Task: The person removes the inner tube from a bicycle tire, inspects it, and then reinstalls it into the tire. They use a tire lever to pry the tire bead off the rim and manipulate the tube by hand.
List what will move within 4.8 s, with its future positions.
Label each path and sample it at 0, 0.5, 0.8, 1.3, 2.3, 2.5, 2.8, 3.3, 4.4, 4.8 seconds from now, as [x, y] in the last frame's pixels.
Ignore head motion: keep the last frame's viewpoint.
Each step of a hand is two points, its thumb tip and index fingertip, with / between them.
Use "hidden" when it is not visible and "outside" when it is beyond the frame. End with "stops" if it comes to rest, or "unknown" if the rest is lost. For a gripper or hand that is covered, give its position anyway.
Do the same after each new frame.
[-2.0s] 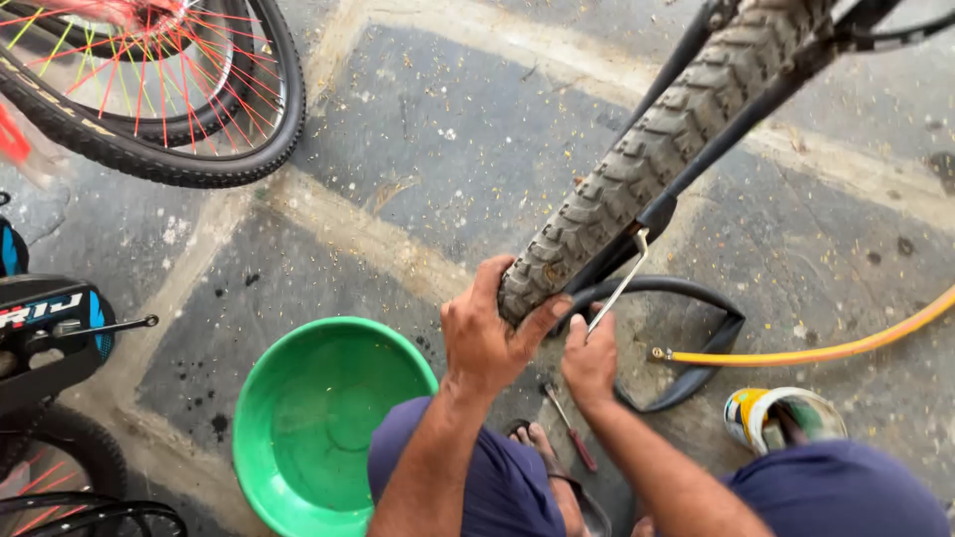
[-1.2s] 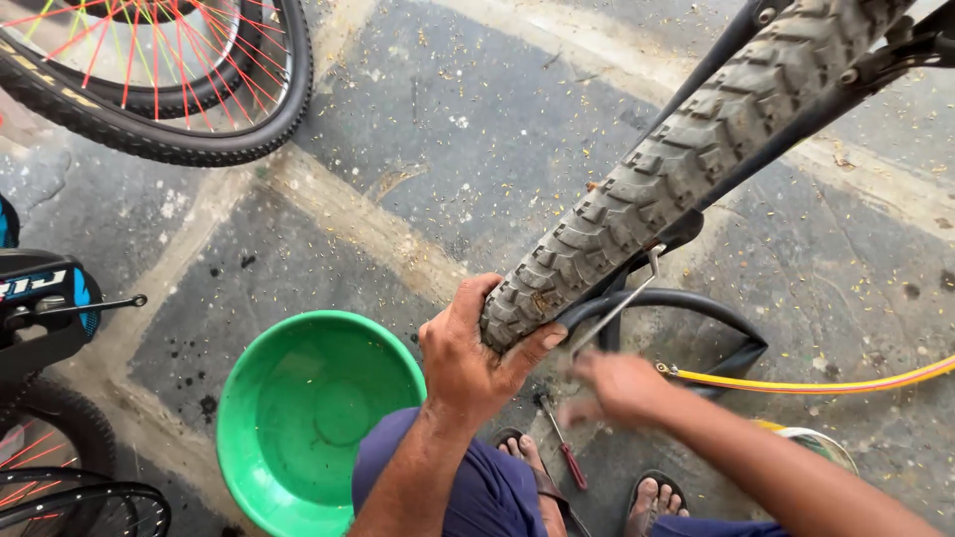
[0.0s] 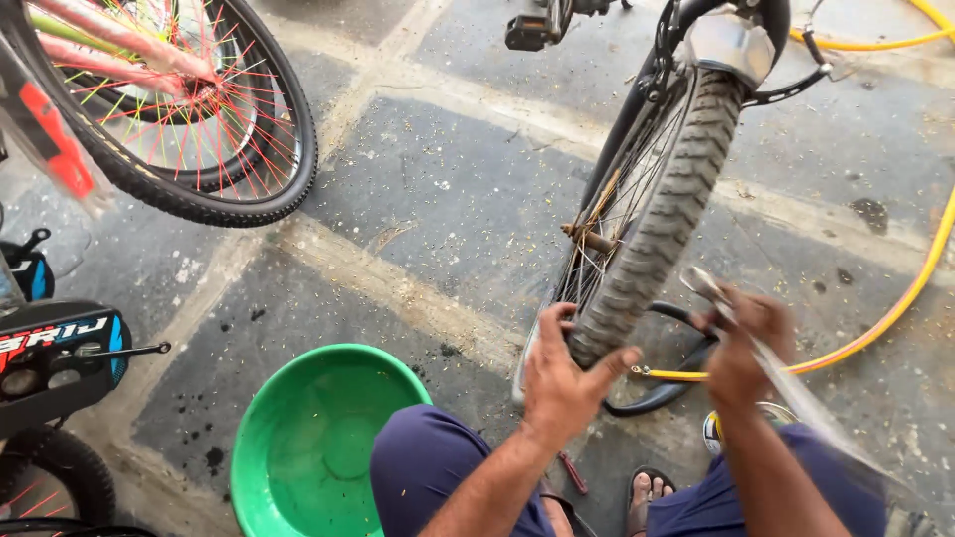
bicycle wheel with knobby tire: [642, 239] [648, 247] [636, 229] [657, 221] [659, 238] [659, 237] [646, 230] [644, 225] [654, 220] [654, 222]
silver ring spanner: [776, 373] [578, 429] [504, 283] [557, 235] [545, 254] [552, 252] [544, 257] [583, 121] [523, 240] [523, 240]
left hand: [635, 357]/[573, 310] [436, 372]/[471, 343] [514, 246]/[527, 232] [566, 243]/[570, 231] [578, 239]/[575, 247] [546, 264]/[547, 278] [540, 282]/[532, 299] [563, 145]/[589, 135] [576, 236]/[565, 242] [569, 226]/[558, 234]
right hand: [748, 305]/[738, 309] [558, 426]/[578, 379] [599, 319]/[682, 257] [624, 357]/[694, 283] [615, 387]/[709, 308] [617, 384]/[699, 300] [595, 359]/[672, 292] [611, 376]/[696, 299] [624, 368]/[711, 291] [624, 371]/[715, 289]

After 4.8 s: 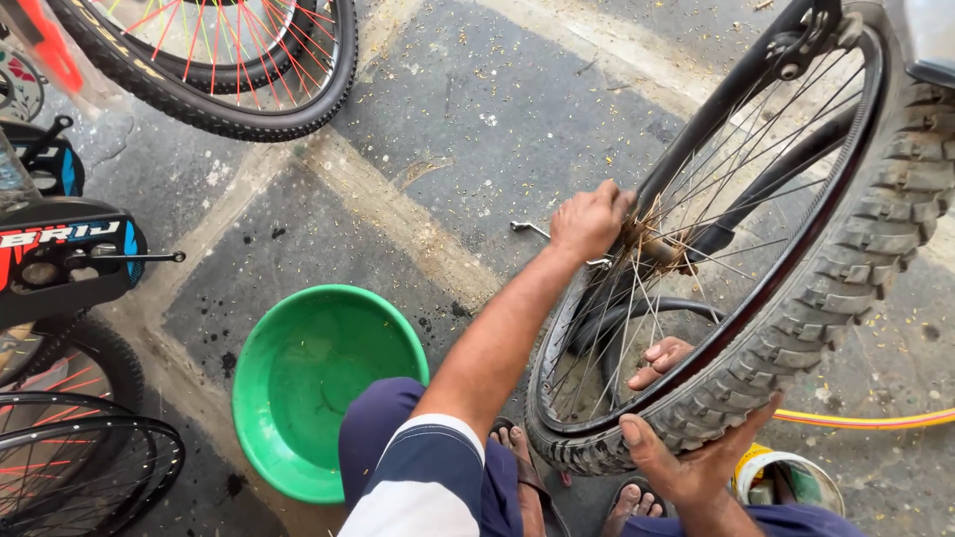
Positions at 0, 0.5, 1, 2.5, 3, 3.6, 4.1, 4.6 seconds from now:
bicycle wheel with knobby tire: [724, 246] [716, 243] [716, 240] [684, 250] [712, 244] stops
left hand: [624, 201]/[609, 206] [631, 196]/[626, 192] [622, 211]/[621, 205] [642, 209]/[642, 208] [629, 199]/[620, 200] [625, 235]/[630, 220] [565, 281]/[562, 272] [617, 224]/[624, 206]
right hand: [630, 418]/[779, 360] [633, 420]/[790, 366] [636, 422]/[791, 368] [649, 430]/[803, 373] [632, 431]/[786, 370] [628, 426]/[771, 357] [622, 427]/[778, 363] [634, 431]/[797, 371]

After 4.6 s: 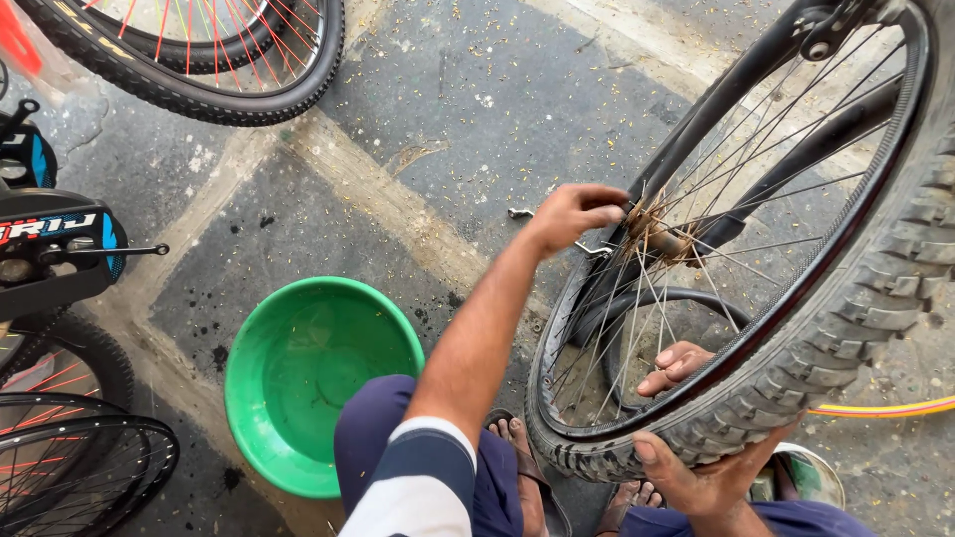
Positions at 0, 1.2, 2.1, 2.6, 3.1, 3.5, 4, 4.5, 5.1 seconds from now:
bicycle wheel with knobby tire: [731, 239] [729, 243] [782, 280] [702, 210] [703, 213] [702, 212] [692, 213] [691, 217] [704, 204]
left hand: [620, 211]/[627, 193] [625, 216]/[633, 195] [673, 470]/[664, 370] [551, 349]/[549, 279] [553, 347]/[554, 275] [552, 348]/[557, 277] stops
right hand: [642, 432]/[815, 371] [634, 434]/[811, 375] [689, 249]/[687, 239] [661, 236]/[666, 227] [662, 237]/[661, 230] [663, 246]/[678, 230] [663, 248]/[680, 231] [669, 245]/[676, 233] [672, 240]/[673, 235]

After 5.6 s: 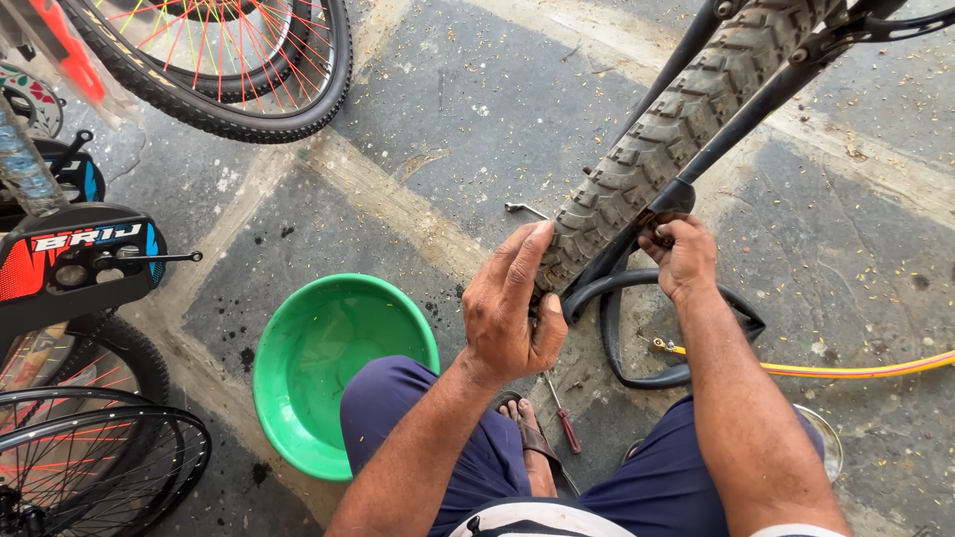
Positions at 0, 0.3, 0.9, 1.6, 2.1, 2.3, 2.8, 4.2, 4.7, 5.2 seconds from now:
bicycle wheel with knobby tire: [657, 149] [657, 147] [650, 148] [651, 148] [655, 145] [662, 142] [591, 214] [520, 114] [543, 84] [535, 84]
black bicycle frame with fork: [798, 67] [798, 67] [798, 67] [798, 67] [793, 74] [804, 68] [902, 23] [902, 155] [914, 162] [910, 166]
left hand: [544, 294]/[542, 227] [541, 293]/[538, 226] [539, 290]/[535, 223] [530, 285]/[524, 220] [555, 276]/[526, 200] [578, 278]/[546, 197] [480, 296]/[446, 208] [500, 131]/[417, 68] [524, 113]/[444, 37] [504, 112]/[423, 37]
right hand: [657, 221]/[660, 213] [655, 214]/[660, 211] [657, 215]/[676, 205] [683, 210]/[688, 212] [732, 141]/[686, 164] [740, 127]/[697, 158] [781, 90]/[728, 131] [808, 214]/[801, 236] [799, 224]/[813, 236] [767, 248]/[799, 252]

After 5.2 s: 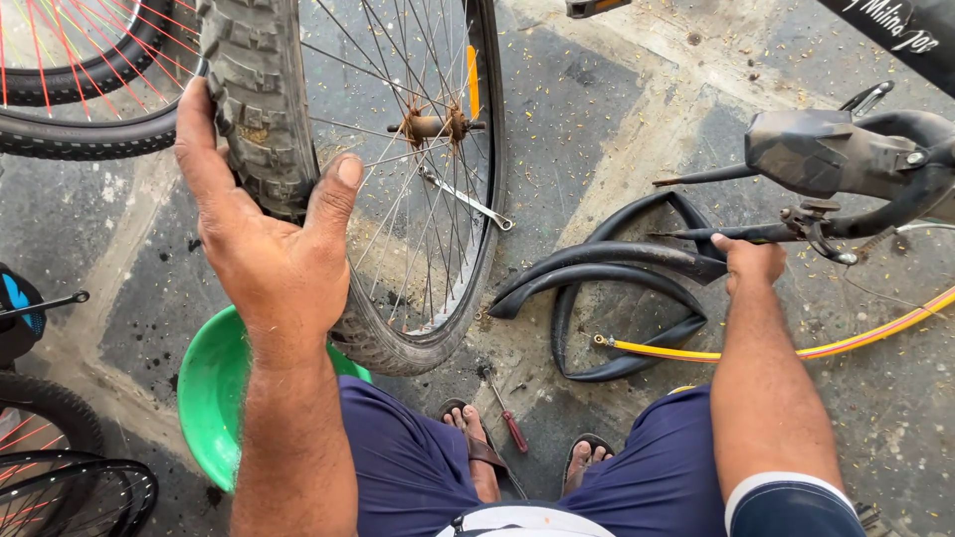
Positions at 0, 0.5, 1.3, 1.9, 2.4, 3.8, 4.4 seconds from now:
bicycle wheel with knobby tire: [388, 134] [382, 135] [344, 230] [376, 154] [359, 150] [362, 142] [368, 197]
silver ring spanner: [466, 198] [466, 198] [466, 198] [476, 212] [692, 292] [736, 513] hidden
black bicycle frame with fork: [851, 164] [782, 194] stops
left hand: [355, 171]/[206, 102] [378, 158]/[217, 94] [358, 302]/[260, 226] [385, 249]/[268, 181] [315, 186]/[257, 135] [258, 171]/[160, 100] [337, 214]/[257, 138]
right hand: [710, 228]/[743, 230] [648, 279]/[680, 268] [510, 277]/[521, 270] [488, 226]/[509, 226] [713, 338]/[727, 342] outside [712, 356]/[729, 351]

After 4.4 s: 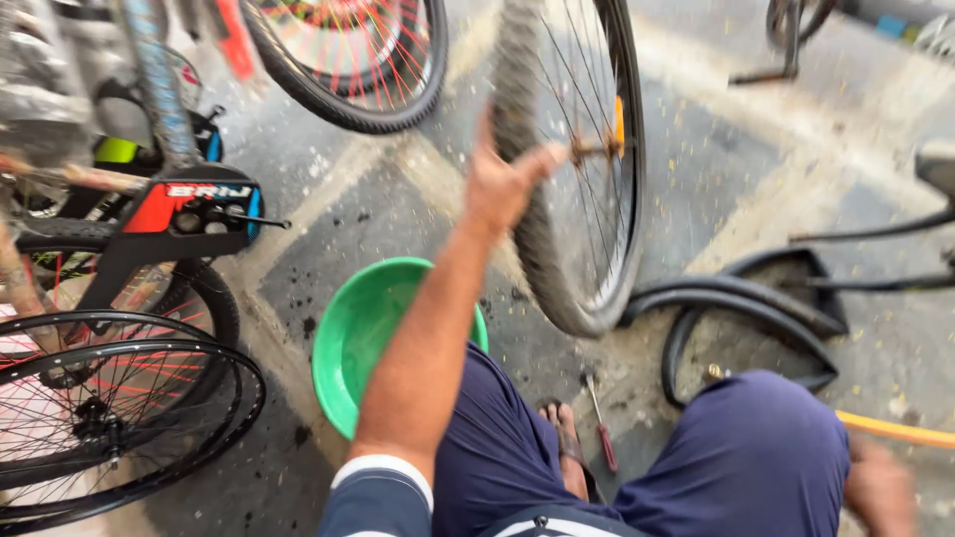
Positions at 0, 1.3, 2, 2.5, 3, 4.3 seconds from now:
bicycle wheel with knobby tire: [575, 149] [627, 227] [617, 232] [578, 249] [600, 264] [602, 233]
left hand: [556, 149]/[507, 97] [563, 213]/[572, 206] [545, 231]/[556, 224] [557, 302]/[553, 230] [542, 347]/[560, 280] [564, 234]/[567, 174]
right hand: [839, 425]/[860, 426] [728, 135]/[671, 126] [682, 217]/[654, 202] [558, 400]/[539, 344] [693, 161]/[653, 160] [610, 416]/[603, 391]

